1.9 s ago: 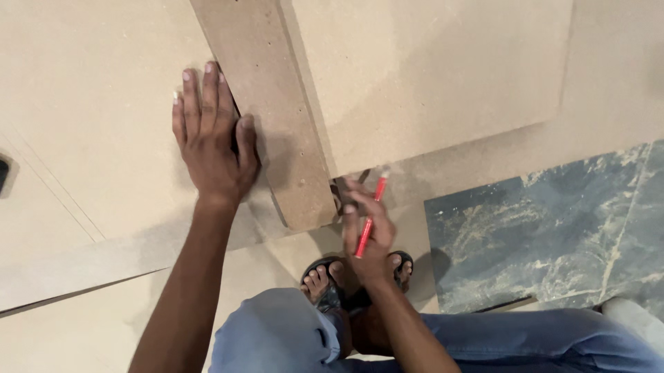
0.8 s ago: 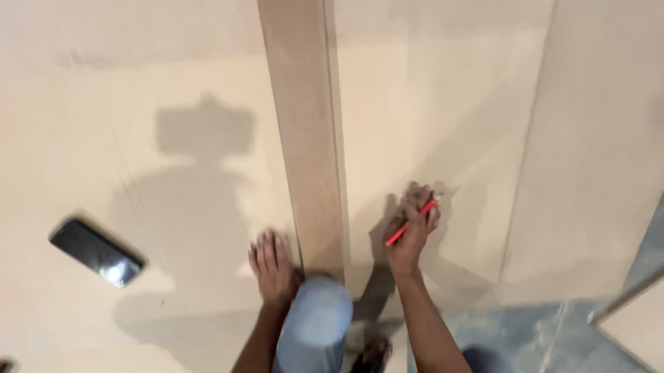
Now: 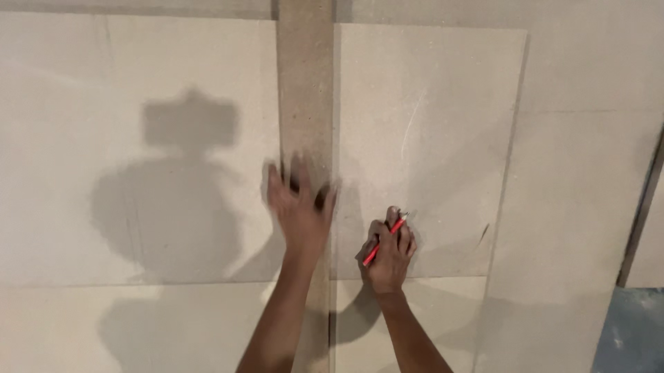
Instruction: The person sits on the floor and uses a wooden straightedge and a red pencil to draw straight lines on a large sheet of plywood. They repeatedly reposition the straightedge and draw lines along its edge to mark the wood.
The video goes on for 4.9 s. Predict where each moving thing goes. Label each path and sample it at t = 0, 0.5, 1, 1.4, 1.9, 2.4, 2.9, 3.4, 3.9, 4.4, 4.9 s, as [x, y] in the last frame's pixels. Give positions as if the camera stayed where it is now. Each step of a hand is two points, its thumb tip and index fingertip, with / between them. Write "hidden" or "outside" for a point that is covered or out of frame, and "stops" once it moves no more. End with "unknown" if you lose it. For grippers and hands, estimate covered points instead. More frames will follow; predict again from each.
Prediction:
red pencil: [385, 240] [383, 237] [382, 231] [381, 234] [375, 172] [347, 37] [341, 26] [356, 25] [346, 19] [338, 104] [356, 278]
left hand: [329, 195]/[298, 166] [329, 136]/[294, 103] [325, 133]/[290, 100] [326, 133]/[291, 102] [315, 121]/[312, 86] [316, 126]/[311, 92] [315, 125]/[310, 92] [313, 125]/[310, 91] [314, 124]/[311, 90] [305, 128]/[301, 95] [301, 125]/[296, 91]
right hand: [372, 238]/[375, 223] [371, 238]/[376, 219] [370, 236]/[376, 216] [369, 235]/[374, 217] [367, 158]/[378, 132] [339, 38]/[331, 25] [333, 23]/[327, 4] [343, 17]/[335, 8] [336, 22]/[328, 9] [335, 106]/[325, 94] [347, 265]/[337, 249]

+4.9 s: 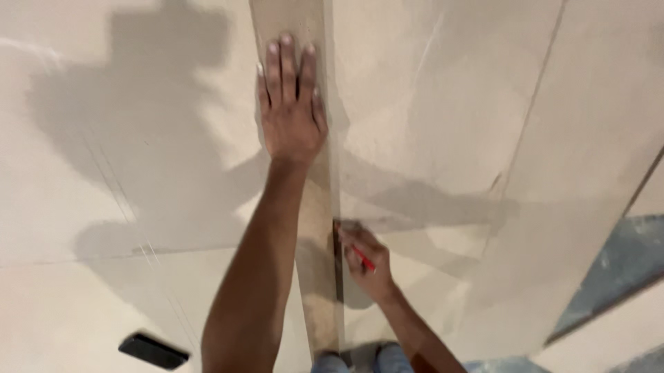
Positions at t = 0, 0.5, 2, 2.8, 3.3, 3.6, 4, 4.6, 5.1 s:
red pencil: [358, 253] outside [307, 317] outside [315, 240] [314, 290] [313, 347] outside [304, 360]
long wooden straightedge: [313, 218] [305, 192] [257, 235] [260, 245] [254, 170] [264, 144] [256, 224] [259, 226] [247, 205]
left hand: [312, 86]/[309, 43] [317, 68]/[315, 22] [276, 264]/[277, 241] [272, 261]/[271, 235] [279, 269]/[276, 241] [285, 260]/[284, 230] [278, 245]/[277, 220] [276, 252]/[276, 228] [273, 250]/[271, 225]
right hand: [350, 238]/[342, 224] outside [299, 311]/[293, 299] outside/[295, 371] [304, 241]/[298, 233] [314, 68]/[315, 76] [304, 339]/[302, 330] [304, 365]/[299, 355] [299, 354]/[293, 343]

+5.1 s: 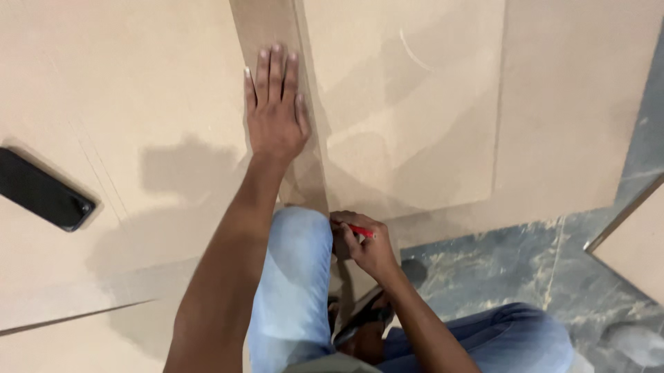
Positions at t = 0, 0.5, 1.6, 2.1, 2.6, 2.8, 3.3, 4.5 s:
red pencil: [356, 229] [344, 93] outside outside [382, 225] [390, 275] [424, 295] outside
long wooden straightedge: [267, 31] [272, 27] [312, 56] [304, 43] [303, 43] [309, 27] [356, 120] [356, 120]
left hand: [299, 95]/[293, 53] [301, 61]/[292, 11] [334, 79]/[327, 46] [328, 74]/[318, 42] [324, 65]/[316, 25] [324, 45]/outside [339, 85]/[328, 46] [426, 333]/[444, 307]
right hand: [348, 224]/[340, 214] [333, 89]/[327, 82] outside outside [375, 219]/[366, 206] [377, 266]/[372, 259] [413, 293]/[404, 284] outside/[416, 351]

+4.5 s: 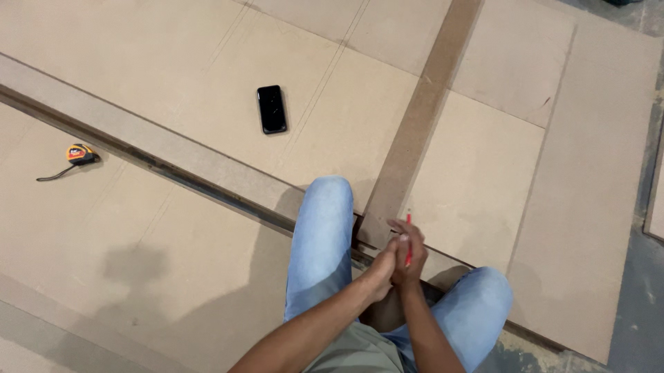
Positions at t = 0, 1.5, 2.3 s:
red pencil: [409, 238] [481, 229] [406, 265]
left hand: [400, 236]/[414, 239] [394, 233]/[404, 224] [373, 235]/[382, 233]
right hand: [403, 236]/[398, 222] [476, 221]/[458, 205] [404, 254]/[403, 243]

